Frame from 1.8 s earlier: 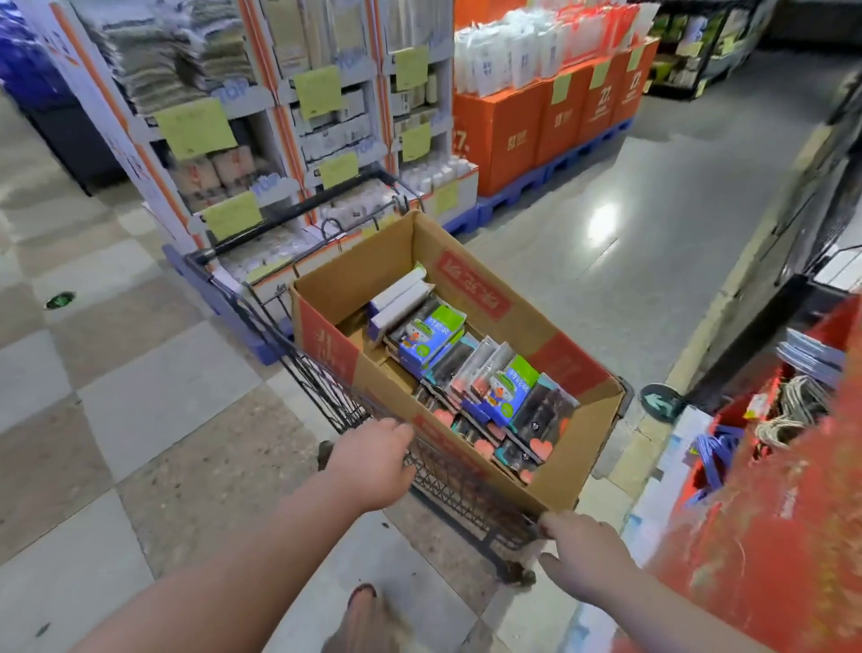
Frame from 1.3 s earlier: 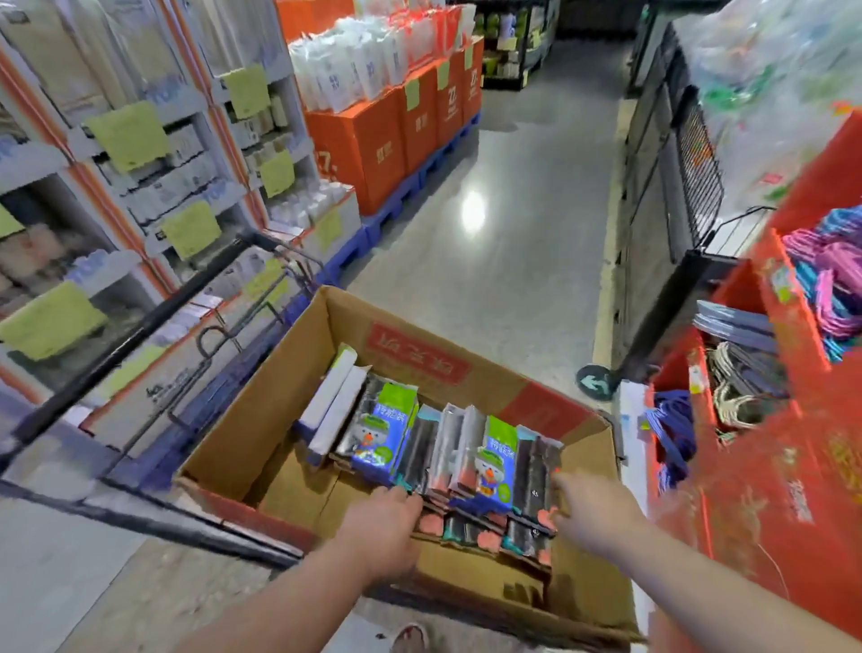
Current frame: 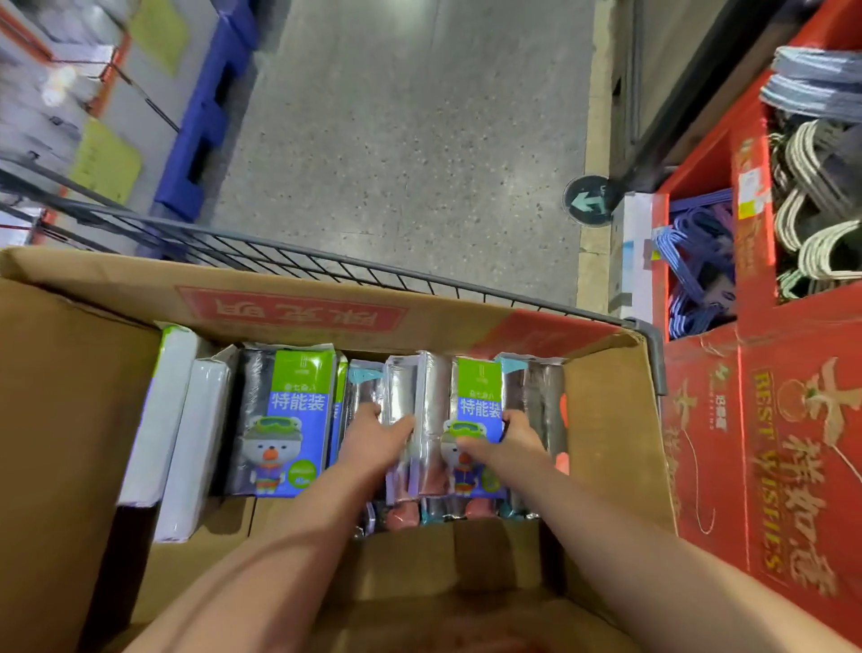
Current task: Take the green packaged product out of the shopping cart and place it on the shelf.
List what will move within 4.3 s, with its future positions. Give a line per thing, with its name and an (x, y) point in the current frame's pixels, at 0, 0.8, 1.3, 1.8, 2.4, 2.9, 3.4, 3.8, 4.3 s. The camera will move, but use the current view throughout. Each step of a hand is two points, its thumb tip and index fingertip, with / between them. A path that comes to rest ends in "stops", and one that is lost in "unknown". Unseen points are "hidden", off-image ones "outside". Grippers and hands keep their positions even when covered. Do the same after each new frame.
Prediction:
green-blue pack of grey bag rolls: (465, 424) (547, 509) outside hidden hidden hidden hidden hidden hidden
green-blue pack of grey bag rolls: (401, 424) (452, 455) (518, 578) outside hidden hidden hidden hidden hidden
left hand: (413, 416)/(381, 408) (457, 444)/(435, 432) (509, 566)/(507, 531) unknown
right hand: (454, 440)/(489, 421) (543, 530)/(561, 509) outside outside unknown

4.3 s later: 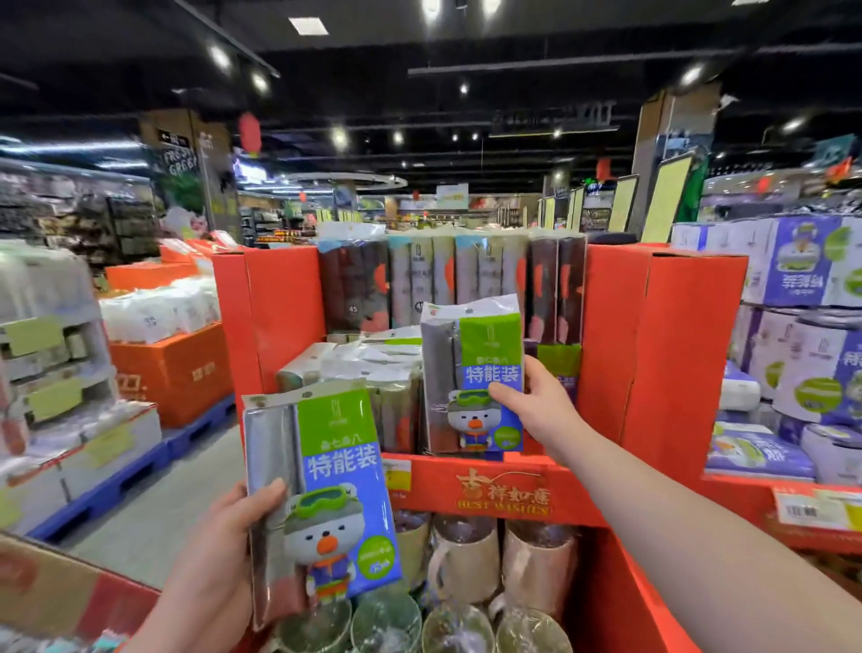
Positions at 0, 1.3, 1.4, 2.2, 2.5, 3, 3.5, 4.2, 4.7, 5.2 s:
green-blue pack of grey bag rolls: (473, 378) (462, 419) (468, 417) (478, 416) stops
green-blue pack of grey bag rolls: (321, 495) (369, 476) (387, 469) (566, 355) (552, 379) (548, 397) (548, 400) (547, 403) (554, 397) (554, 397)
left hand: (293, 483)/(314, 458) (344, 464)/(357, 449) (356, 461)/(373, 444) (475, 428)/(472, 359) (472, 425)/(471, 359) (475, 424)/(475, 358) (476, 424)/(475, 357) (474, 422)/(473, 358) (490, 429)/(487, 360) outside/(337, 621)
right hand: (487, 391)/(489, 366) (471, 430)/(486, 428) (472, 435)/(497, 422) (556, 324)/(565, 287) (556, 359)/(558, 328) (561, 348)/(553, 340) (562, 358)/(551, 348) (566, 354)/(551, 336) (560, 447)/(547, 428) (436, 639)/(430, 599)

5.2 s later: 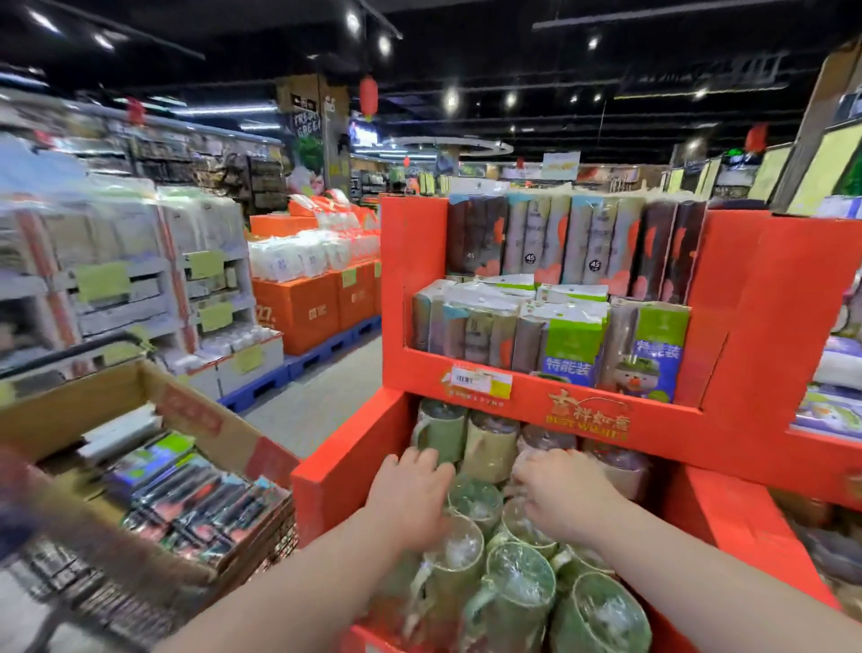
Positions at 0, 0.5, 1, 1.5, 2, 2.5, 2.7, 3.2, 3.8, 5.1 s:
green-blue pack of black bag rolls: hidden (150, 458) (150, 458) (150, 458) (150, 458) (150, 458) (150, 458) (153, 461) (189, 477) (165, 549)
green-blue pack of silver bag rolls: hidden (118, 424) (118, 424) (118, 424) (118, 424) (118, 424) (118, 424) (126, 422) (130, 453) (164, 481)
left hand: (452, 507)/(445, 467) outside/(36, 616) outside (2, 551)/(22, 522) (99, 513)/(120, 491) (119, 452)/(134, 441) (131, 440)/(138, 429) (130, 442)/(138, 429) (133, 440)/(121, 443) (172, 480)/(184, 474)
right hand: (519, 488)/(515, 467) (155, 543)/(164, 519) outside/(64, 648) (138, 572)/(146, 570) (183, 495)/(192, 490) (166, 454)/(174, 455) (153, 461)/(163, 463) (132, 460)/(152, 479) (180, 481)/(190, 484) (141, 554)/(165, 562)

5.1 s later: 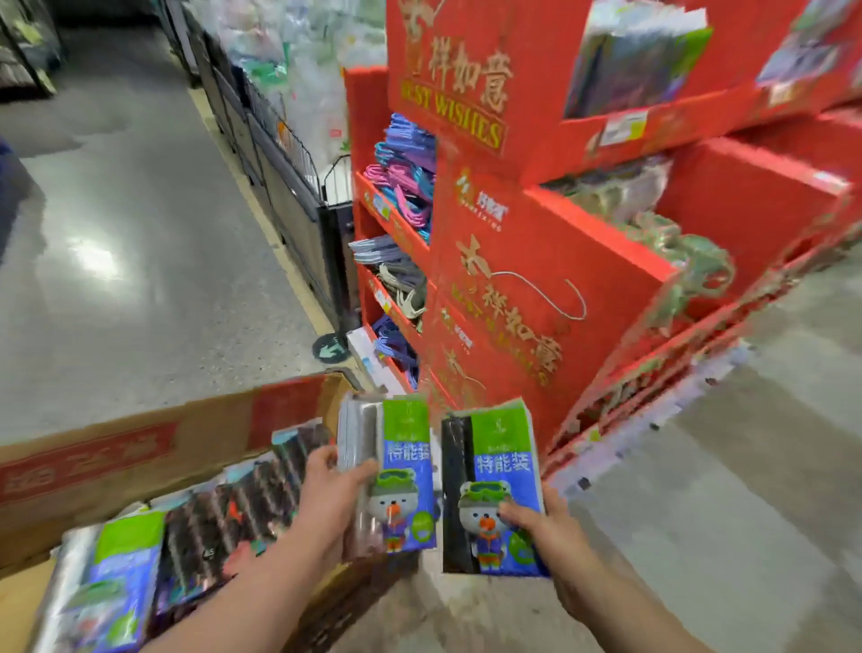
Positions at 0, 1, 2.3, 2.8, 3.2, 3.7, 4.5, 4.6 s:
green-blue pack of black bag rolls: (493, 490) outside outside outside (734, 29) (742, 35) outside outside
green-blue pack of silver bag rolls: (387, 474) outside (802, 142) (730, 86) (726, 81) (733, 92) (764, 52) (787, 30)
left hand: (382, 467)/(360, 457) (831, 437)/(814, 420) (789, 133)/(766, 129) (718, 79)/(689, 73) (700, 82)/(695, 69) (706, 91)/(698, 78) (740, 48)/(716, 45) (764, 22)/(747, 12)
right hand: (489, 517)/(500, 496) outside (838, 69)/(849, 46) outside (690, 50)/outside (675, 73)/(663, 24) outside outside

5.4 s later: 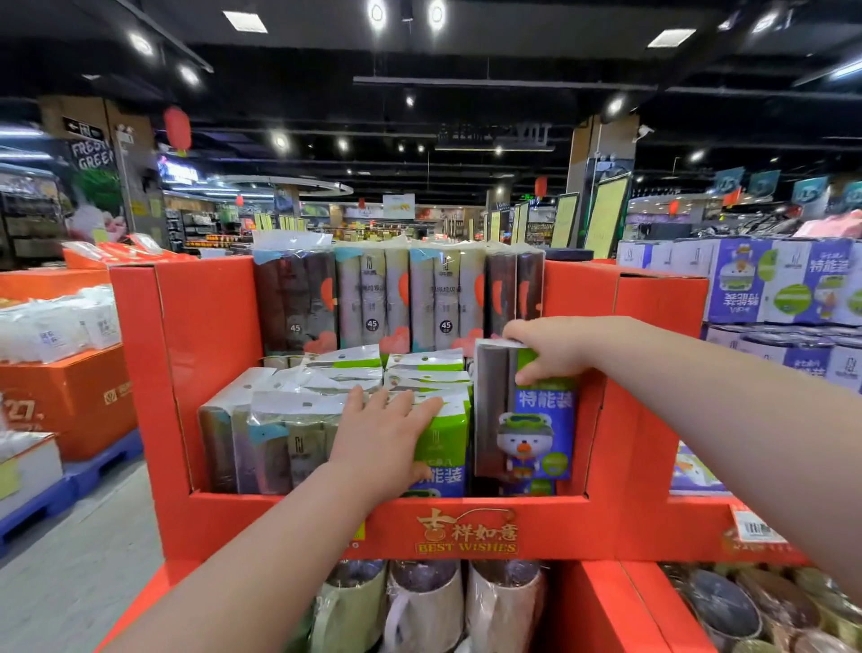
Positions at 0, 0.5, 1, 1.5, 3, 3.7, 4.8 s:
green-blue pack of silver bag rolls: (525, 419) (519, 436) (515, 442) (518, 431) stops
left hand: (434, 462)/(440, 385) (436, 457)/(441, 383) (432, 461)/(424, 384) (423, 574)/(405, 515) unknown
right hand: (512, 379)/(511, 344) (519, 448)/(505, 376) (516, 433)/(503, 359) (509, 589)/(491, 540) unknown

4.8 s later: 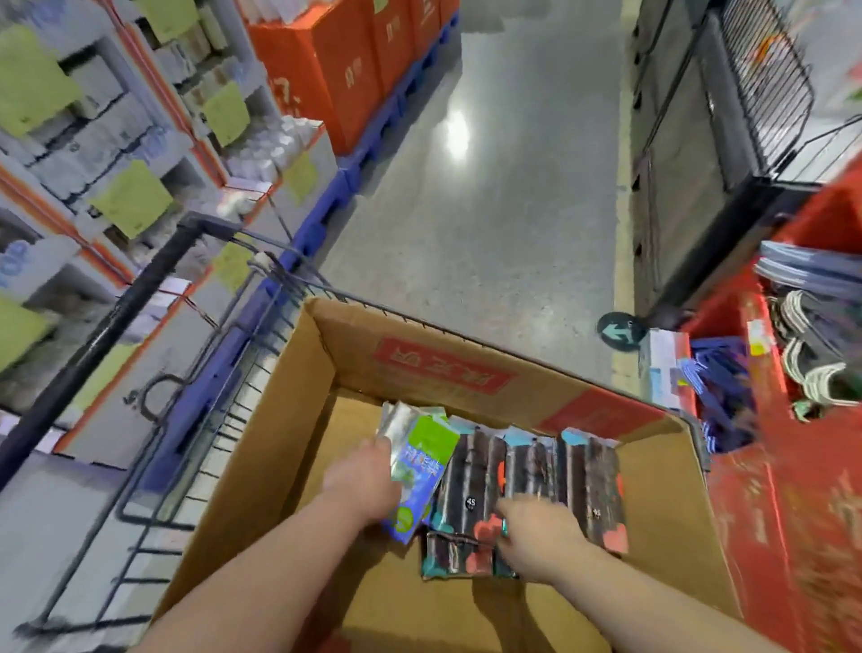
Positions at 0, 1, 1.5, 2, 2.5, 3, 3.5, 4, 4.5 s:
green-blue pack of silver bag rolls: (414, 466) (477, 504) (489, 507) (615, 543) outside hidden hidden hidden hidden
green-blue pack of silver bag rolls: hidden (406, 461) (407, 464) (528, 503) outside hidden hidden hidden hidden
left hand: (398, 477)/(385, 448) (409, 446)/(375, 436) (413, 449)/(394, 441) (553, 484)/(518, 461) outside unknown
right hand: (498, 528)/(500, 513) (478, 502)/(486, 499) (495, 504)/(500, 504) (628, 558)/(642, 553) outside unknown

